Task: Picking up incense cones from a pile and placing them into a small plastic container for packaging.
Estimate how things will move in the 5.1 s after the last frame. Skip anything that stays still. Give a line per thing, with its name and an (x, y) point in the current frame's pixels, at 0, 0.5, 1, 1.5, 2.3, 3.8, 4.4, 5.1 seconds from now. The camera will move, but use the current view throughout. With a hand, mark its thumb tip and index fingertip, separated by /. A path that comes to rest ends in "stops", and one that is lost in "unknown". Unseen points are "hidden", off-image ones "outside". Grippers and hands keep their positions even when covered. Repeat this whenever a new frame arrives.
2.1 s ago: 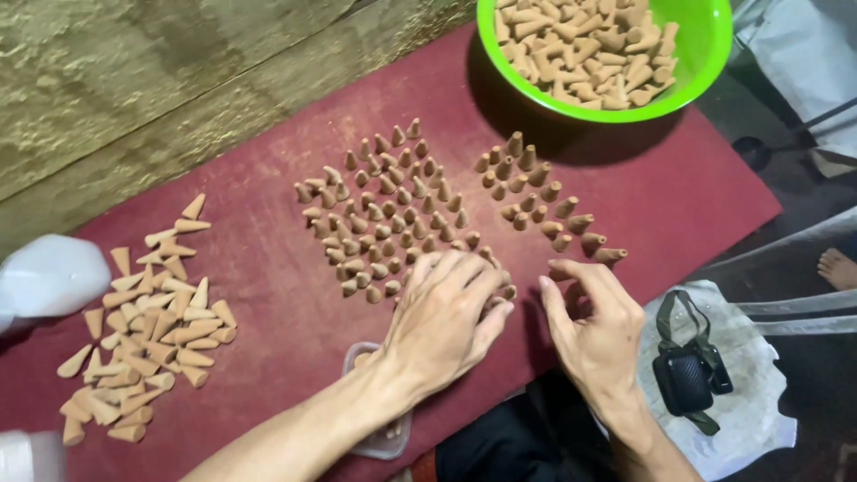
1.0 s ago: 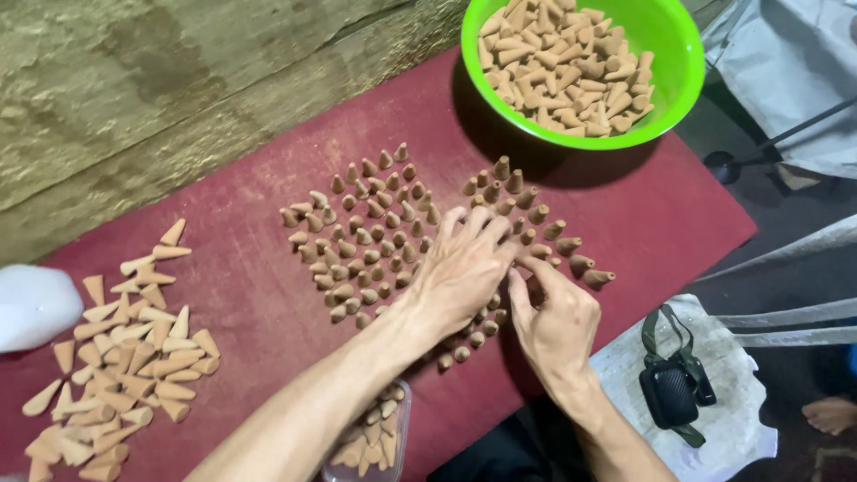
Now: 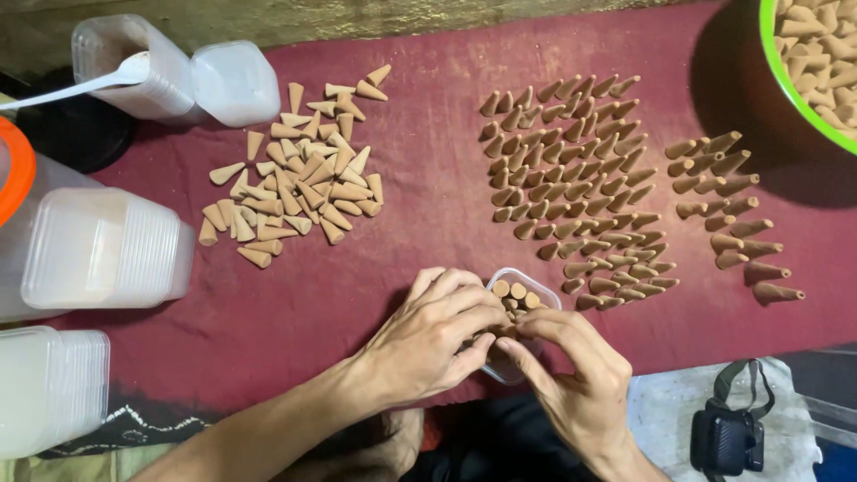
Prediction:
brown incense cone: (510, 328) (494, 321) hidden hidden hidden hidden hidden hidden
brown incense cone: (730, 260) (730, 260) (730, 260) (730, 260) (730, 260) (725, 281) (699, 301) (540, 316)
left hand: (494, 337)/(505, 325) (490, 356)/(493, 324) (491, 386)/(485, 349) (496, 388)/(495, 344) (680, 330)/(696, 293) (713, 286)/(719, 264) (710, 307)/(695, 299) (527, 319)/(536, 314)
right hand: (502, 345)/(521, 331) (491, 337)/(502, 326) (495, 338)/(500, 322) (534, 336)/(539, 322) (708, 298)/(724, 291) (714, 268)/(730, 265) (695, 297)/(711, 286) (534, 332)/(553, 317)

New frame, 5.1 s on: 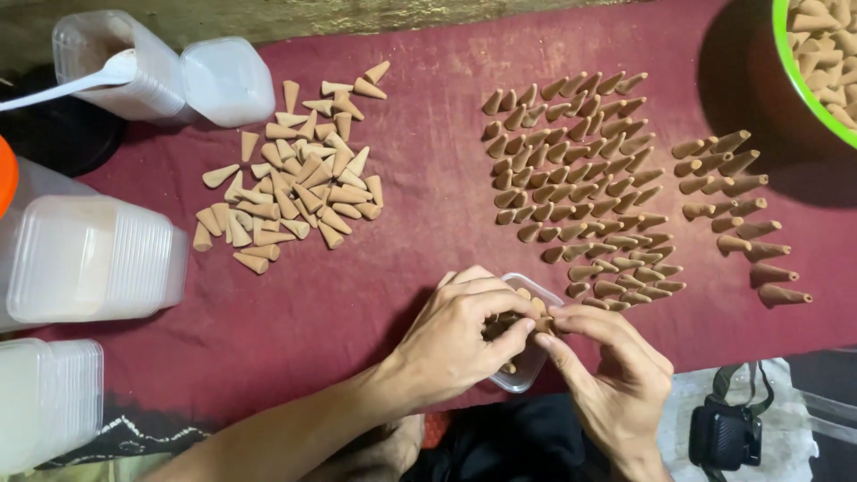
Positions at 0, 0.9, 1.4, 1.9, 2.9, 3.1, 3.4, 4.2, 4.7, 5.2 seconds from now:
brown incense cone: (544, 323) (526, 329) (519, 344) hidden hidden hidden hidden hidden hidden hidden
brown incense cone: (732, 245) (732, 245) (732, 245) (732, 245) (732, 245) (732, 245) (732, 245) (744, 266) (699, 302) (553, 311)
left hand: (531, 326)/(540, 320) (505, 354)/(528, 327) (507, 354)/(528, 327) (505, 355)/(514, 335) (526, 345)/(549, 326) (590, 348)/(622, 325) (703, 310)/(734, 290) (722, 288)/(745, 263) (647, 314)/(702, 296) (503, 337)/(546, 314)
right hand: (538, 339)/(557, 324) (527, 356)/(528, 338) (523, 364)/(525, 348) (520, 353)/(525, 339) (563, 356)/(567, 343) (626, 333)/(628, 331) (735, 292)/(751, 283) (733, 268)/(743, 255) (695, 311)/(701, 297) (552, 327)/(558, 309)

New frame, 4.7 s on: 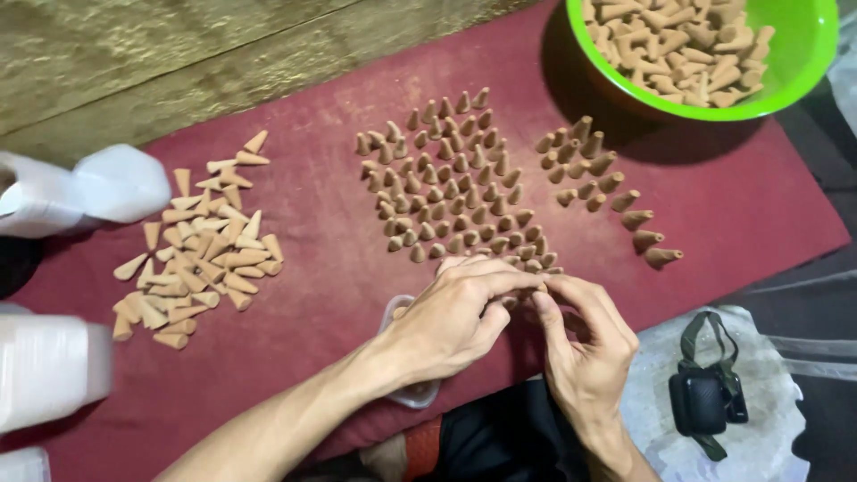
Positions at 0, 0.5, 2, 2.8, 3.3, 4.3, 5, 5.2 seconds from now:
brown incense cone: (541, 287) (412, 325) (397, 330) hidden hidden hidden hidden hidden
left hand: (498, 308)/(544, 281) (372, 360)/(408, 330) (379, 354)/(401, 327) (378, 357)/(400, 324) (381, 364)/(404, 330) (394, 359)/(410, 339) (401, 352)/(410, 345) (431, 361)/(446, 334)
right hand: (540, 295)/(544, 281) (417, 340)/(416, 323) (412, 339)/(402, 323) (418, 356)/(412, 330) (428, 352)/(437, 336) (433, 350)/(438, 327) (453, 337)/(456, 320) (521, 303)/(530, 294)

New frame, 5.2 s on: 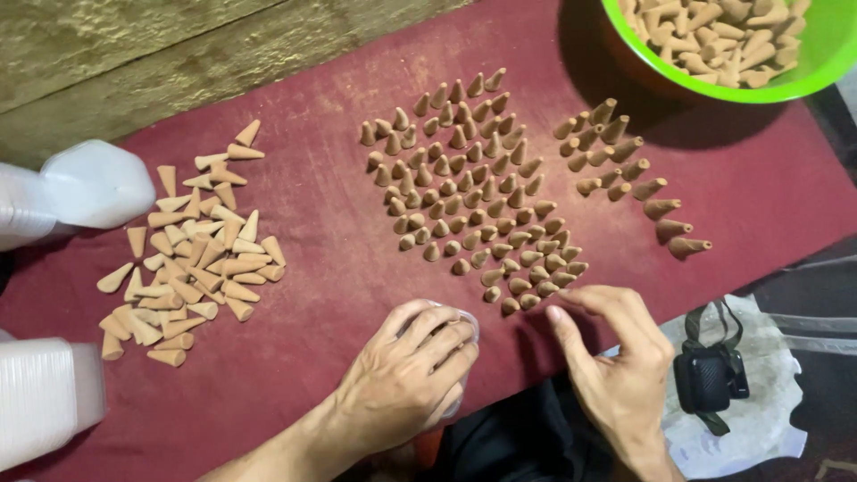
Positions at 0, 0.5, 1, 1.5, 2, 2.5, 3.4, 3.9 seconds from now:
brown incense cone: (588, 186) (588, 186) (605, 193) (565, 289) (436, 329) (432, 343) hidden hidden
left hand: (461, 372)/(475, 342) (578, 249)/(602, 206) (585, 224)/(601, 191) (517, 334)/(565, 295) (403, 371)/(423, 343) (404, 379)/(419, 359) (408, 380)/(433, 345) (409, 382)/(432, 343)
right hand: (555, 307)/(564, 297) (604, 212)/(617, 190) (601, 197)/(604, 182) (564, 298)/(571, 283) (448, 359)/(441, 330) (431, 363)/(433, 341) (449, 367)/(451, 343) (444, 349)/(455, 340)

